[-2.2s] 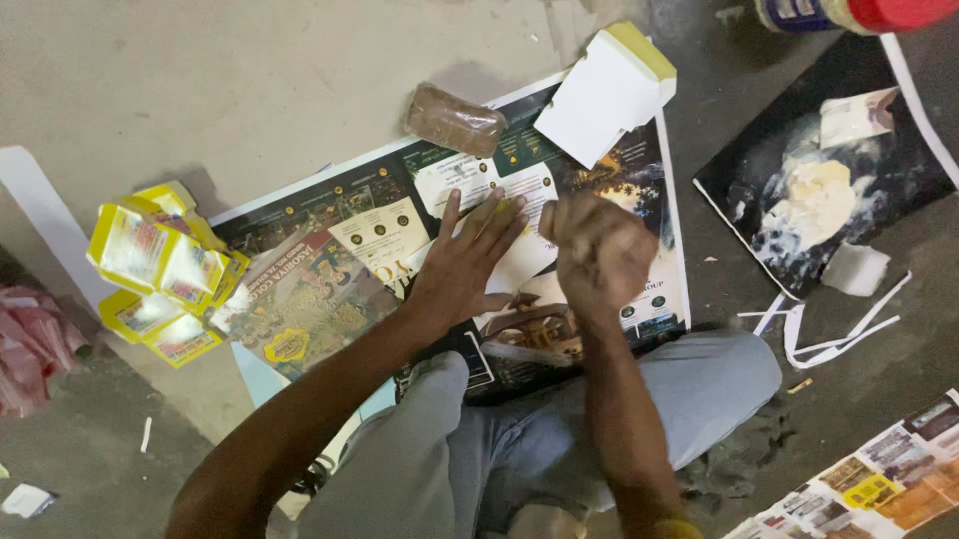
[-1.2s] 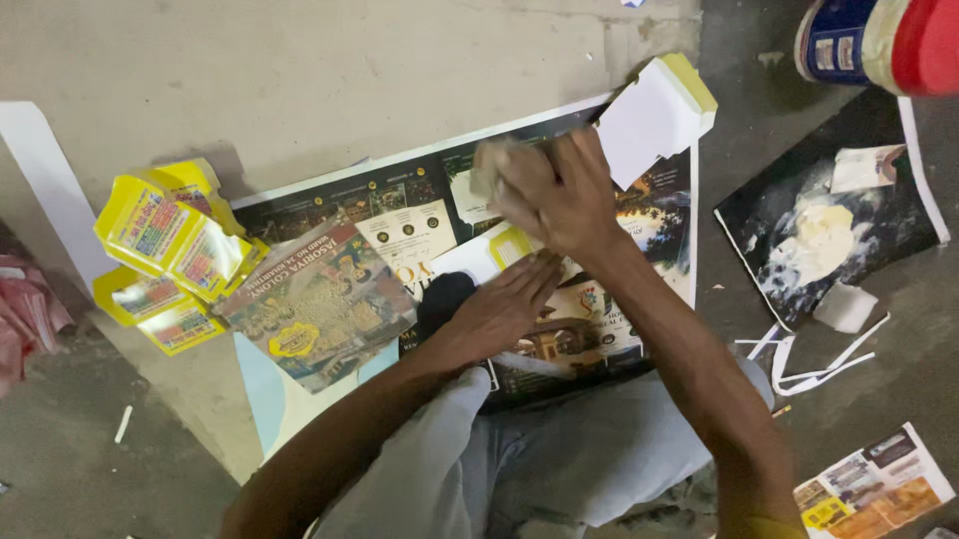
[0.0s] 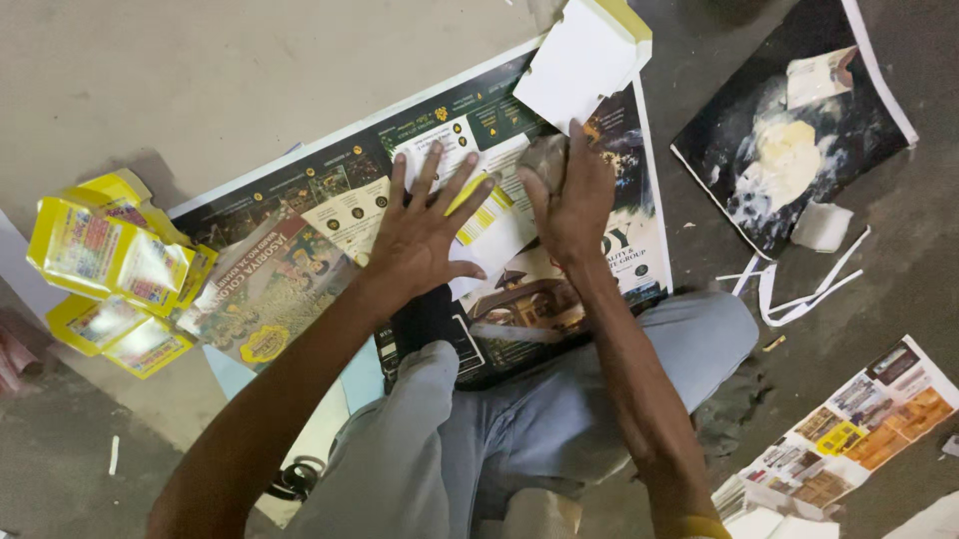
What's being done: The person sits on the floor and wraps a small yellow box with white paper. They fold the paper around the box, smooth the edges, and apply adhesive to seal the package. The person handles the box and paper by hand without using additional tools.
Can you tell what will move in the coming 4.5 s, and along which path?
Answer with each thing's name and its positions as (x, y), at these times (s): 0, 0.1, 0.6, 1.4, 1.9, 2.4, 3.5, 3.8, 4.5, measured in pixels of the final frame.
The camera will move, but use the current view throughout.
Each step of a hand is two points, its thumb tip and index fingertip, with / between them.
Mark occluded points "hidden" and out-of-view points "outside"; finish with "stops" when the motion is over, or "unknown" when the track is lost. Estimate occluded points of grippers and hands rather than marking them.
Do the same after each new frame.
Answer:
brown tape-wrapped block: (545, 162) (525, 204) (487, 244) (487, 205) (410, 139) (401, 117) stops
bunch of yellow-and-white carton blanks: (482, 232) (479, 228) (472, 221) (471, 246) (465, 251) (463, 225) (436, 227) (462, 254) (460, 263)
left hand: (486, 283)/(491, 184) (484, 282)/(491, 181) (476, 287)/(493, 186) (484, 314)/(473, 254) (469, 299)/(430, 258) (463, 273)/(419, 216) (427, 240)/(441, 196) (448, 260)/(437, 230) (437, 254)/(444, 242)
right hand: (506, 178)/(557, 130) (500, 210)/(547, 159) (474, 251)/(507, 216) (474, 207)/(493, 157) (394, 176)/(375, 130) (477, 206)/(500, 165) (467, 235)/(460, 188) (466, 260)/(474, 226) (473, 285)/(492, 239)

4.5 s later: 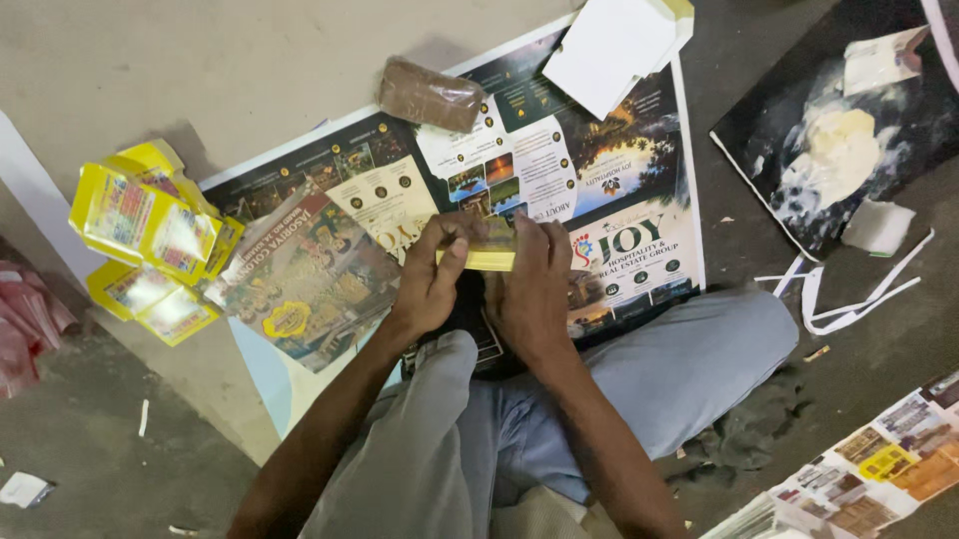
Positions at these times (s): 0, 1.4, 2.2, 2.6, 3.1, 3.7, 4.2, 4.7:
bunch of yellow-and-white carton blanks: (482, 252) (493, 213) (456, 247) (484, 243) (490, 240) (502, 225) (487, 224) (483, 210)
left hand: (458, 240)/(467, 228) (497, 250)/(485, 215) (454, 306)/(470, 283) (493, 287)/(510, 264) (524, 274)/(529, 255) (527, 276)/(536, 246) (522, 266)/(537, 228) (518, 271)/(523, 235)
right hand: (494, 273)/(515, 227) (508, 241)/(518, 236) (479, 294)/(465, 232) (488, 183)/(488, 154) (519, 231)/(527, 223) (542, 207)/(546, 212) (550, 96)/(540, 159) (581, 164)/(573, 208)

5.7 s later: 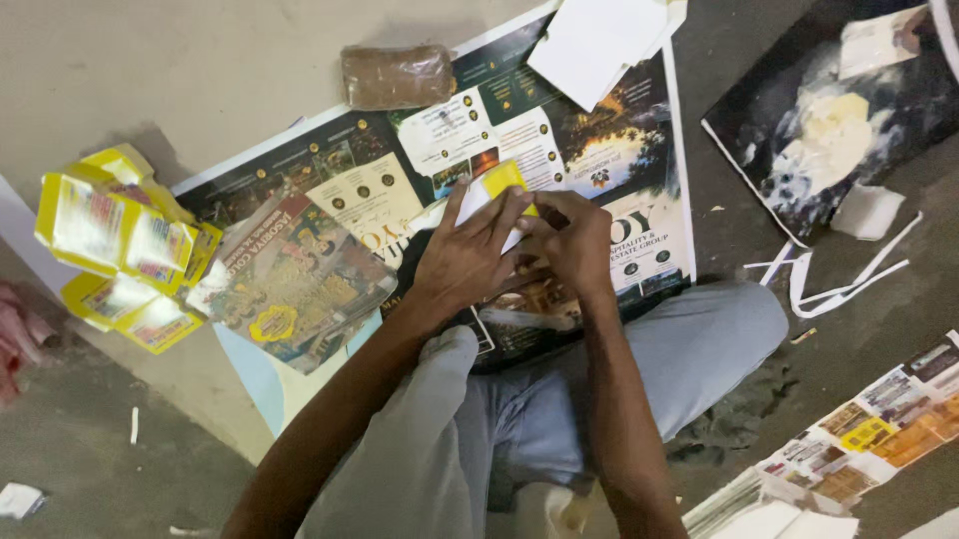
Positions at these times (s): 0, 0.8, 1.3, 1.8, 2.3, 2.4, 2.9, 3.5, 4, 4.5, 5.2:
brown tape-wrapped block: (397, 76) (397, 76) (405, 92) (505, 195) (544, 145) (573, 161) (529, 195) (515, 206) (569, 175) (539, 132) (518, 191)
bunch of yellow-and-white carton blanks: (494, 195) (484, 210) (479, 224) (479, 228) (484, 206) (509, 212) (495, 213) (487, 198) (487, 209) (487, 215) (486, 225)
left hand: (511, 253)/(519, 194) (530, 255)/(547, 211) (535, 265)/(550, 225) (538, 267)/(550, 246) (541, 249)/(550, 204) (536, 253)/(538, 186) (498, 258)/(514, 164) (490, 267)/(513, 165) (537, 262)/(537, 218) (529, 255)/(522, 187) (492, 253)/(512, 169)
right hand: (527, 210)/(534, 192) (551, 188)/(552, 167) (378, 123)/(356, 41) (472, 223)/(479, 157) (513, 161)/(537, 112) (541, 160)/(572, 117) (513, 210)/(558, 167) (494, 230)/(533, 184) (541, 201)/(579, 144) (512, 143)/(522, 105) (509, 191)/(549, 159)

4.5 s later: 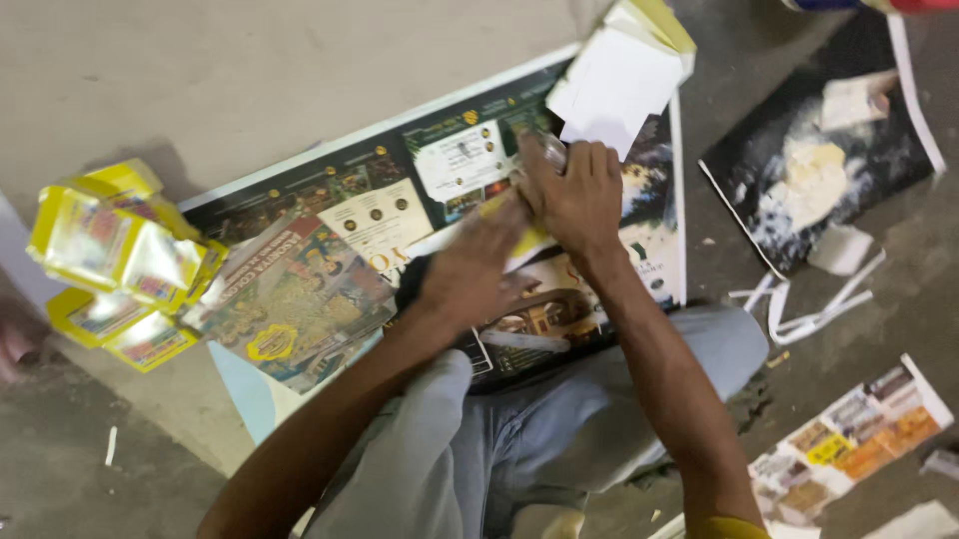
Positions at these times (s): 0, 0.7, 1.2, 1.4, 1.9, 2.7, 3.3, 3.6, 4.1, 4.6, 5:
brown tape-wrapped block: (545, 162) (523, 217) (560, 218) (568, 233) (449, 111) stops
bunch of yellow-and-white carton blanks: (487, 237) (487, 247) (490, 218) (483, 232) (475, 229) (466, 212) (481, 223) (477, 230) (513, 245) (499, 253) (501, 239)
left hand: (527, 277)/(522, 211) (492, 274)/(515, 194) (507, 279)/(529, 214) (528, 285)/(538, 259) (513, 300)/(534, 252) (501, 274)/(496, 216) (464, 200)/(476, 141) (465, 243)/(481, 191) (471, 263)/(507, 244) (467, 246)/(477, 217) (460, 244)/(472, 224)
right hand: (517, 169)/(528, 134) (513, 216)/(552, 187) (539, 224)/(573, 180) (536, 239)/(552, 197) (537, 159)/(555, 136) (535, 193)/(513, 206) (502, 212)/(527, 189) (505, 253)/(514, 233) (531, 263)/(551, 205) (507, 255)/(548, 209) (520, 249)/(530, 208)

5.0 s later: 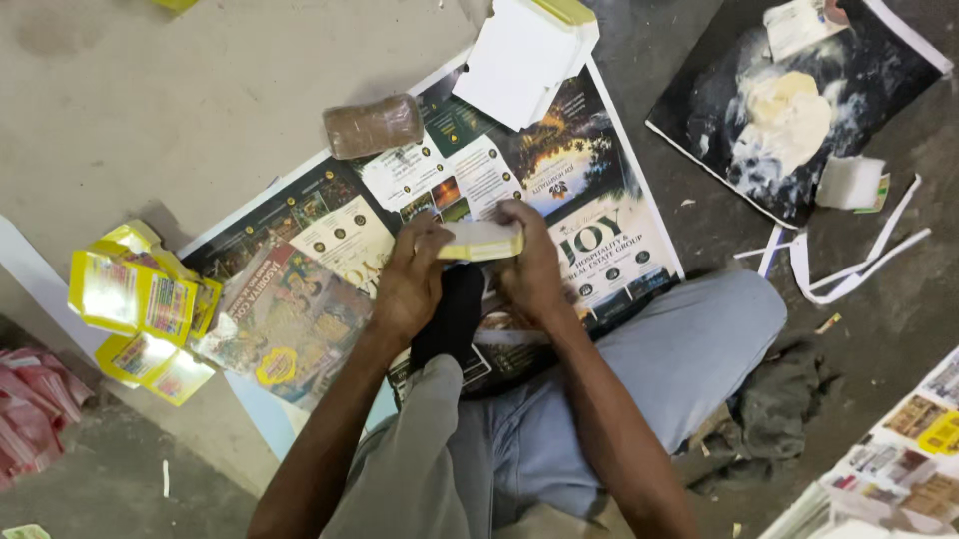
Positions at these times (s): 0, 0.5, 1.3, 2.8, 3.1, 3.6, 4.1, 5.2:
left hand: (439, 253)/(447, 232) (467, 264)/(434, 213) (482, 270)/(480, 215) (506, 281)/(482, 211) (474, 258)/(457, 215) (469, 254)/(462, 244) (472, 257)/(461, 239) (485, 262)/(459, 237)
right hand: (505, 250)/(500, 206) (488, 259)/(517, 208) (595, 281)/(607, 227) (555, 267)/(563, 247) (499, 267)/(504, 252) stops

